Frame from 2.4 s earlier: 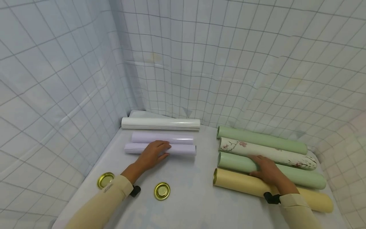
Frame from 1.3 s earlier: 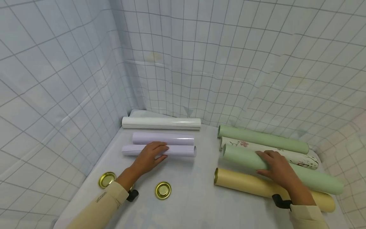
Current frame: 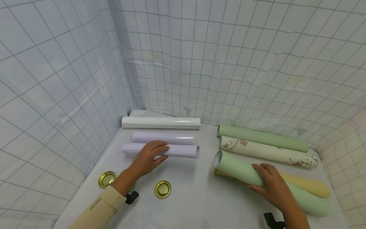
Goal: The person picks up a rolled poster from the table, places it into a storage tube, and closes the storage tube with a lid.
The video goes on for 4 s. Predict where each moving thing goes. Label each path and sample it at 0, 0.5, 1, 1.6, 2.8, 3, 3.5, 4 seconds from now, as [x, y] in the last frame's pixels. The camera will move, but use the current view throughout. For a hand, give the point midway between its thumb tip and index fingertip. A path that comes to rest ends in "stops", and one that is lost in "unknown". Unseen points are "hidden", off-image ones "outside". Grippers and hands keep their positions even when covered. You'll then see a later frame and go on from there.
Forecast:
lavender rolled poster: [161, 150] [164, 152] [166, 157] [167, 160] [173, 161] [175, 162] [178, 162] [178, 164]
light green storage tube: [271, 183] [268, 183] [264, 186] [261, 188] [260, 187] [260, 187] [258, 188] [256, 188]
yellow storage tube: [277, 179] [272, 165] [272, 178] stops
left hand: [162, 154] [165, 156] [167, 162] [171, 165] [182, 168] [184, 168] [189, 170] [187, 172]
right hand: [244, 176] [241, 177] [235, 180] [232, 183] [230, 183] [229, 183] [228, 184] [227, 184]

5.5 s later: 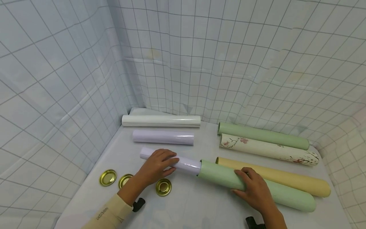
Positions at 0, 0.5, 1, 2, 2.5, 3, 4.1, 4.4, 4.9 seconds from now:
lavender rolled poster: [178, 163] [187, 164] [191, 166] stops
left hand: [172, 165] [182, 167] [189, 169] [186, 169] [171, 163] [172, 164] [182, 167] [176, 166] [173, 165]

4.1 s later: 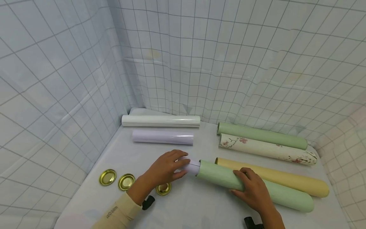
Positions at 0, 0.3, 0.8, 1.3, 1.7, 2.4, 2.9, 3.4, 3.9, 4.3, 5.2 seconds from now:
left hand: [182, 167] [176, 166] [173, 164] [183, 168] [189, 169] [187, 169] [172, 178] [168, 186] [166, 187] [165, 188] [167, 185]

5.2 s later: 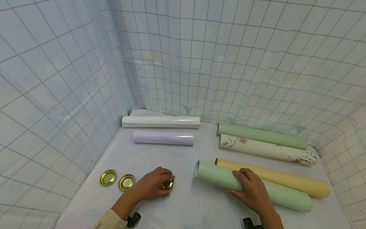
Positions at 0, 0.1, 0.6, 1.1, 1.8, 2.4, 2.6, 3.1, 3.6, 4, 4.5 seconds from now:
gold metal lid: [167, 183] [168, 182] [177, 177] [186, 172] [192, 171] [192, 171] [192, 172] [192, 176] [192, 177] [193, 179] [199, 181]
left hand: [167, 185] [168, 184] [176, 177] [184, 172] [189, 172] [190, 173] [190, 173] [189, 176] [187, 177] stops

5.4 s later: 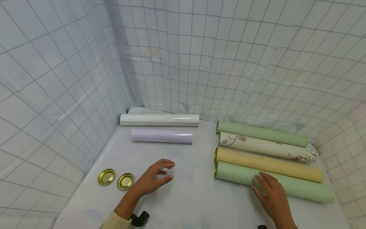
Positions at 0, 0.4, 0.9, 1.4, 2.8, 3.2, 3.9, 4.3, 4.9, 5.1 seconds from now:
lavender rolled poster: [162, 135] [162, 135] [162, 135] [162, 136] [161, 136] [161, 137] [164, 143] stops
left hand: [169, 171] [163, 166] [159, 147] [162, 134] [164, 136] [166, 135] [167, 144] stops
right hand: [247, 182] [253, 178] [260, 157] [254, 142] [246, 142] [246, 141] [246, 140] [246, 140] [244, 140] [242, 141]

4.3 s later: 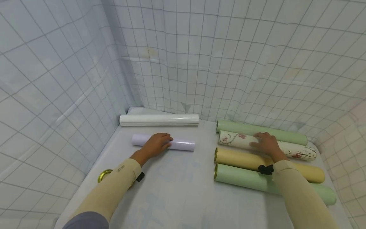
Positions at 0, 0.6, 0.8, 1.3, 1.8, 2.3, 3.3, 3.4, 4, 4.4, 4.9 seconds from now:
lavender rolled poster: [163, 142] [164, 142] [163, 143] [163, 144] [162, 144] [160, 146] [156, 149] [157, 150] [159, 152] [160, 153] [162, 156]
white floral storage tube: [267, 145] [266, 147] [267, 147] [265, 147] [265, 147] [268, 144] [286, 176] [283, 178] [267, 180] [258, 179] [258, 180]
left hand: [166, 143] [166, 142] [166, 142] [165, 144] [165, 143] [163, 145] [157, 150] [157, 150] [159, 154] [160, 156] [164, 158]
right hand: [246, 140] [244, 140] [242, 140] [239, 141] [237, 141] [241, 140] [255, 168] [253, 170] [240, 174] [230, 176] [233, 176]

